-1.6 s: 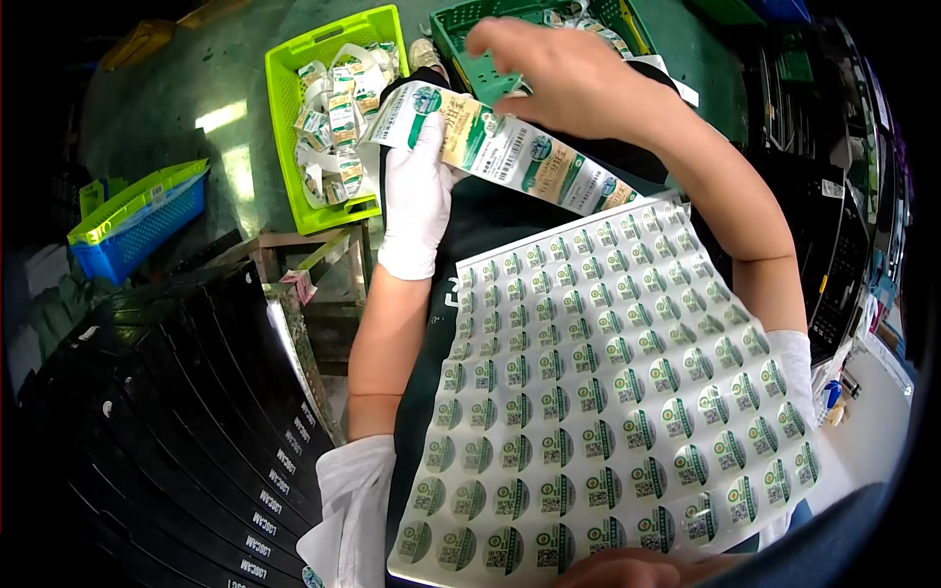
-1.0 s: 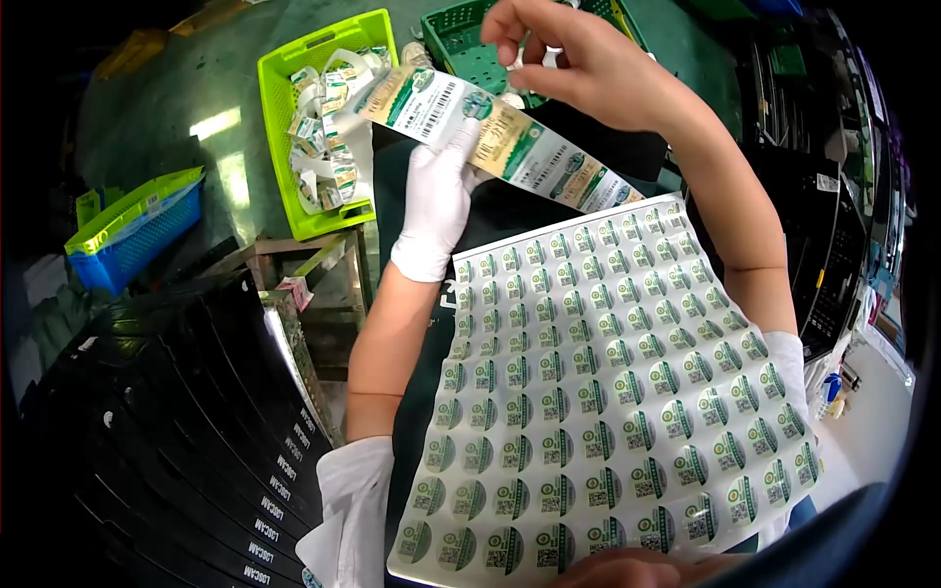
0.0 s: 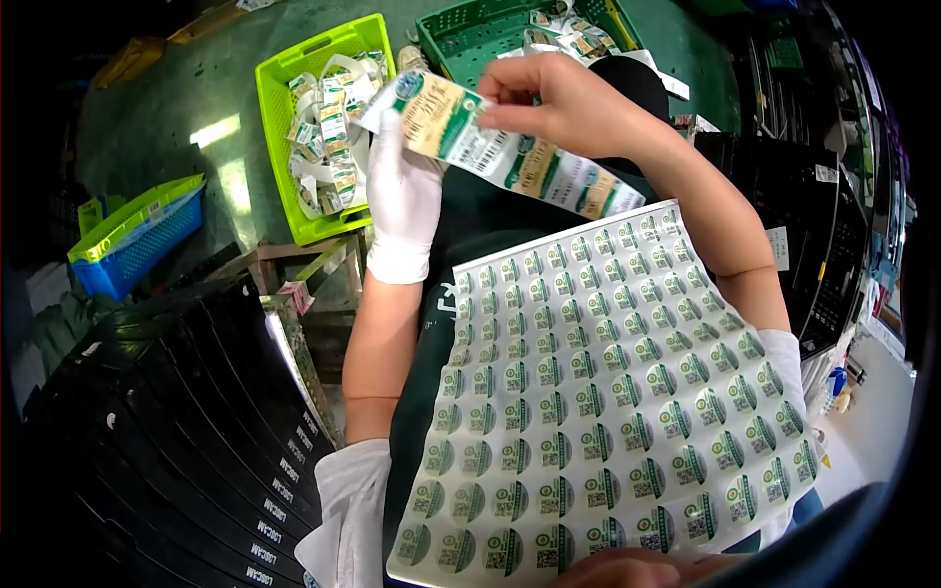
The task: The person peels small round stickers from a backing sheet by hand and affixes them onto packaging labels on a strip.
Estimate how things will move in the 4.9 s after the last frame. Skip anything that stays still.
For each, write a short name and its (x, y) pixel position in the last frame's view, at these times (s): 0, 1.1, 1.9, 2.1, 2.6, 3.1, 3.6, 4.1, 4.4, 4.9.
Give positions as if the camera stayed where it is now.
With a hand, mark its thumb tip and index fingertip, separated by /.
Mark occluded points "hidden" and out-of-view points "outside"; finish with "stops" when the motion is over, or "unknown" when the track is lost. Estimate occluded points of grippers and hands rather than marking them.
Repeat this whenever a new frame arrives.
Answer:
strip of packaging labels: (497, 151) (495, 150) (459, 243) (478, 245) (469, 267) (486, 253) stops
sheet of round green stickers: (588, 387) (588, 387) (588, 387) (584, 365) (514, 89) (503, 120) (485, 120) (473, 170) (473, 170) (452, 152)
left hand: (403, 115)/(427, 83) (424, 115)/(456, 96) (209, 363)/(242, 271) (391, 439)/(444, 420) (365, 179)/(407, 118) (436, 173)/(414, 106) (372, 146)/(357, 136) (378, 124)/(376, 111) (372, 113)/(369, 107) (344, 116)/(340, 115)
right hand: (485, 125)/(499, 112) (512, 116)/(487, 73) (707, 127)/(666, 95) (790, 322)/(715, 230) (696, 135)/(623, 102) (602, 149)/(589, 89) (599, 114)/(599, 128) (525, 136)/(558, 97) (550, 92)/(581, 87) (600, 108)/(575, 39)

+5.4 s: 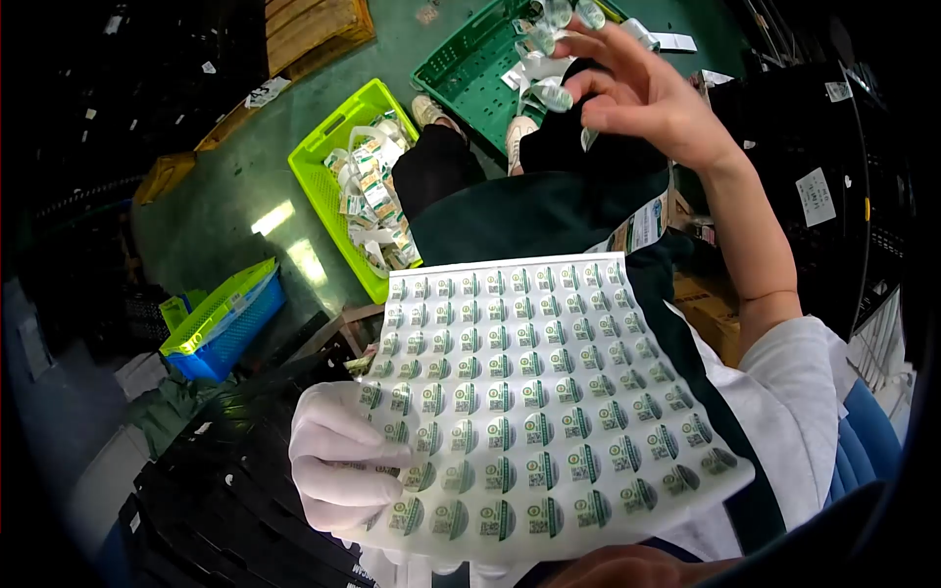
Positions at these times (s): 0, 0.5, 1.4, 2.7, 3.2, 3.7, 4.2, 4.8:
strip of packaging labels: (640, 228) (431, 292) (442, 231) (485, 204) (486, 210) (477, 178) (494, 200) (484, 186)
sheet of round green stickers: (529, 404) (562, 420) stops
bunch of small round stickers: (550, 51) (490, 220) (454, 215) hidden hidden hidden hidden hidden
left hand: (396, 538)/(395, 499) (260, 173)/(266, 147) (403, 216)/(411, 203) (443, 204)/(448, 184) (439, 206)/(440, 187) (472, 196)/(484, 172) (439, 192)/(463, 177) (491, 192)/(501, 171)
right hand: (598, 120)/(560, 34) (526, 272)/(501, 219) (453, 209)/(474, 202) (446, 161)/(462, 150) (463, 179)/(471, 140) (456, 154)/(428, 128) (480, 167)/(449, 163) (433, 167)/(430, 145)

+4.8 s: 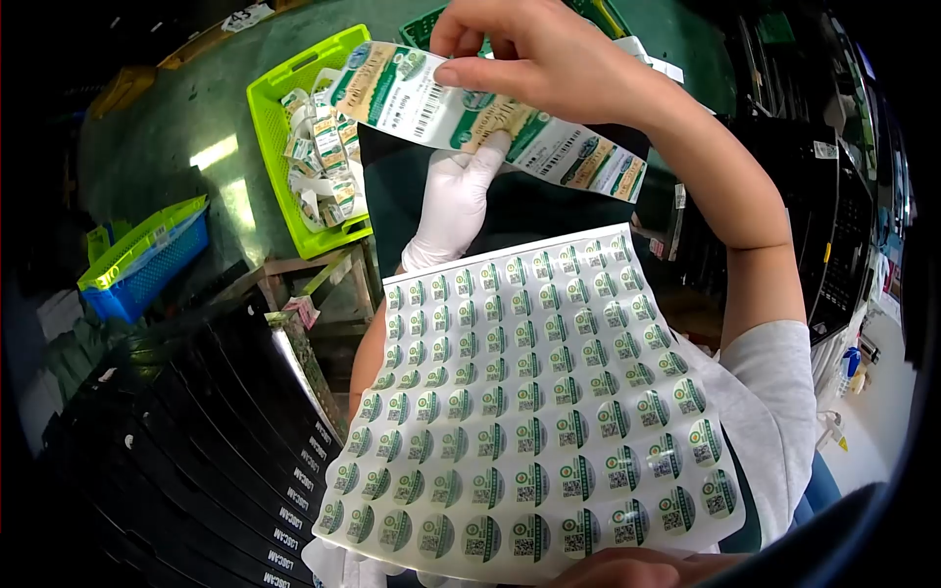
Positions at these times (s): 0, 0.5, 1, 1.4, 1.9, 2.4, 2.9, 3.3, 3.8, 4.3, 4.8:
strip of packaging labels: (493, 122) (503, 147) (496, 135) (505, 133) (506, 138) (454, 133) (339, 206) (409, 271) (378, 258) (371, 273) (371, 270)
sheet of round green stickers: (526, 400) (526, 400) (526, 400) (526, 400) (526, 400) (547, 346) (572, 157) (532, 149) (511, 149) (517, 161) (515, 167)
bunch of small round stickers: hidden hidden hidden hidden hidden hidden (522, 112) (465, 79) (489, 44) (492, 9) outside
left hand: (492, 134)/(503, 120) (443, 118)/(456, 100) (483, 130)/(484, 103) (447, 112)/(465, 95) (442, 123)/(458, 101) (208, 266)/(139, 208) (197, 143)/(114, 163) (425, 126)/(421, 108) (418, 59)/(422, 76) (456, 77)/(459, 80) (440, 102)/(440, 107)
right hand: (459, 78)/(457, 58) (500, 101)/(456, 76) (459, 93)/(456, 75) (501, 84)/(479, 41) (500, 74)/(479, 34) (711, 362)/(663, 357) (695, 122)/(680, 100) (651, 96)/(647, 59) (506, 73)/(525, 51) (430, 61)/(479, 29) (529, 19)/outside

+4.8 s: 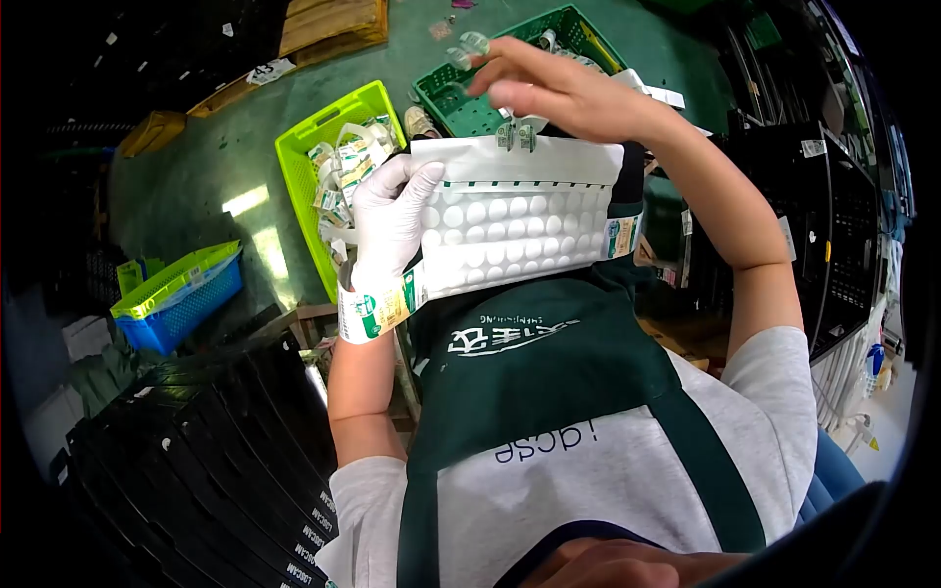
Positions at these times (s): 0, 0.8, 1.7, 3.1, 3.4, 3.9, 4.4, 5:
strip of packaging labels: (391, 304) (567, 263) (493, 265) (445, 203) (461, 206) (457, 217) (451, 204) (486, 193)
sheet of round green stickers: (515, 213) (590, 340) (604, 394) stops
bunch of small round stickers: (470, 53) (576, 10) (508, 78) (511, 158) (477, 187) hidden hidden hidden
left hand: (439, 166)/(441, 170) (485, 350)/(485, 334) (453, 129)/(455, 131) (415, 211)/(392, 163) (397, 186)/(392, 164) (411, 185)/(410, 167) (400, 201)/(420, 161) (425, 182)/(434, 161)
right hand: (499, 90)/(475, 61) (591, 65)/outside (533, 158)/(512, 98) (522, 199)/(505, 146) (482, 180)/(496, 181) (454, 196)/(476, 186) (420, 185)/(446, 173) (483, 164)/(490, 153)

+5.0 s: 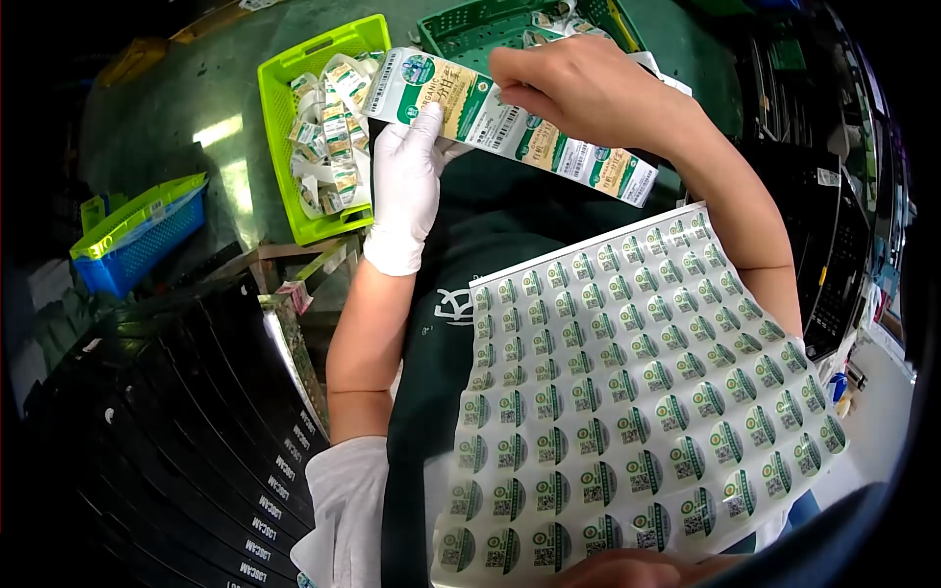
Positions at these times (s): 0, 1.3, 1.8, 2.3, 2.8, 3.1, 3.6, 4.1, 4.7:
strip of packaging labels: (507, 128) (514, 143) (517, 145) (518, 148) (516, 118) (525, 123) (521, 117) (497, 107) (509, 72)
left hand: (435, 103)/(449, 83) (481, 109)/(495, 93) (459, 104)/(476, 90) (463, 105)/(488, 92) (459, 99)/(491, 70) (496, 93)/(499, 73) (485, 86)/(489, 68) (474, 91)/(473, 67) (401, 44)/(409, 16)
right hand: (512, 93)/(523, 83) (528, 110)/(512, 97) (561, 127)/(539, 111) (537, 130)/(527, 98) (498, 77)/(517, 73) (563, 75)/(539, 32) (545, 90)/(534, 60) (535, 87)/(532, 44) (676, 140)/(673, 126)

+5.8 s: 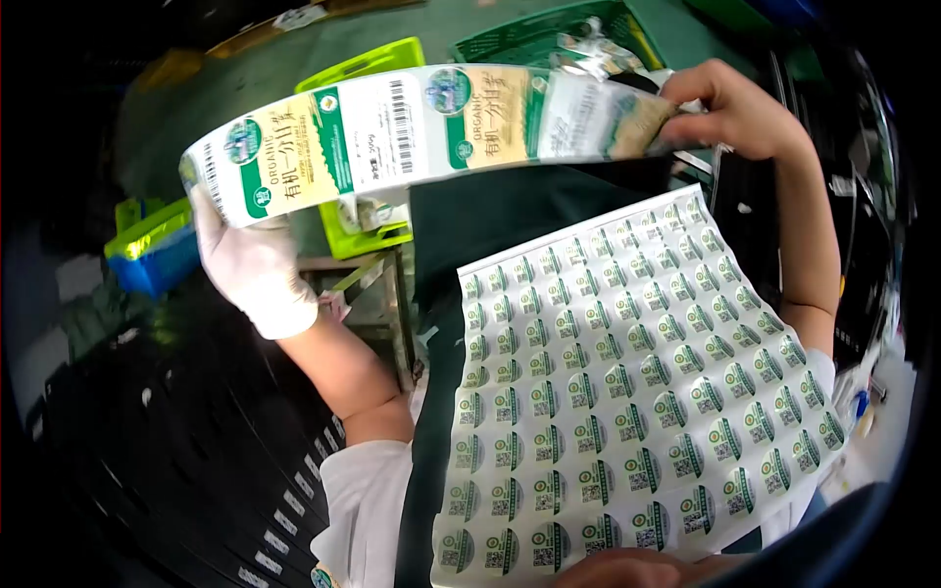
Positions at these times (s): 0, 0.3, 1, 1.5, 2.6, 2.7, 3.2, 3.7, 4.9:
strip of packaging labels: (426, 125) outside (443, 150) (459, 135) (415, 220) (421, 237) (360, 351) (520, 243) (496, 258)
sheet of round green stickers: (625, 382) (625, 382) (625, 382) (625, 382) (625, 382) (625, 382) (611, 235) (536, 103) (510, 167)
left hand: (194, 196)/(213, 146) (322, 5)/outside (247, 131)/(263, 99) (395, 123)/(406, 102) (272, 210)/(258, 168) (251, 262)/(242, 246) (328, 339)/(468, 258) (460, 150)/(448, 110) (373, 144)/(379, 145)
right hand: (667, 145)/(664, 134) (839, 161)/(831, 149) (582, 140)/(576, 127) (493, 95)/(488, 84) (565, 97)/(533, 92) (698, 97)/(638, 96) (849, 239)/(752, 172) (643, 157)/(626, 110) (620, 132)/(641, 166)

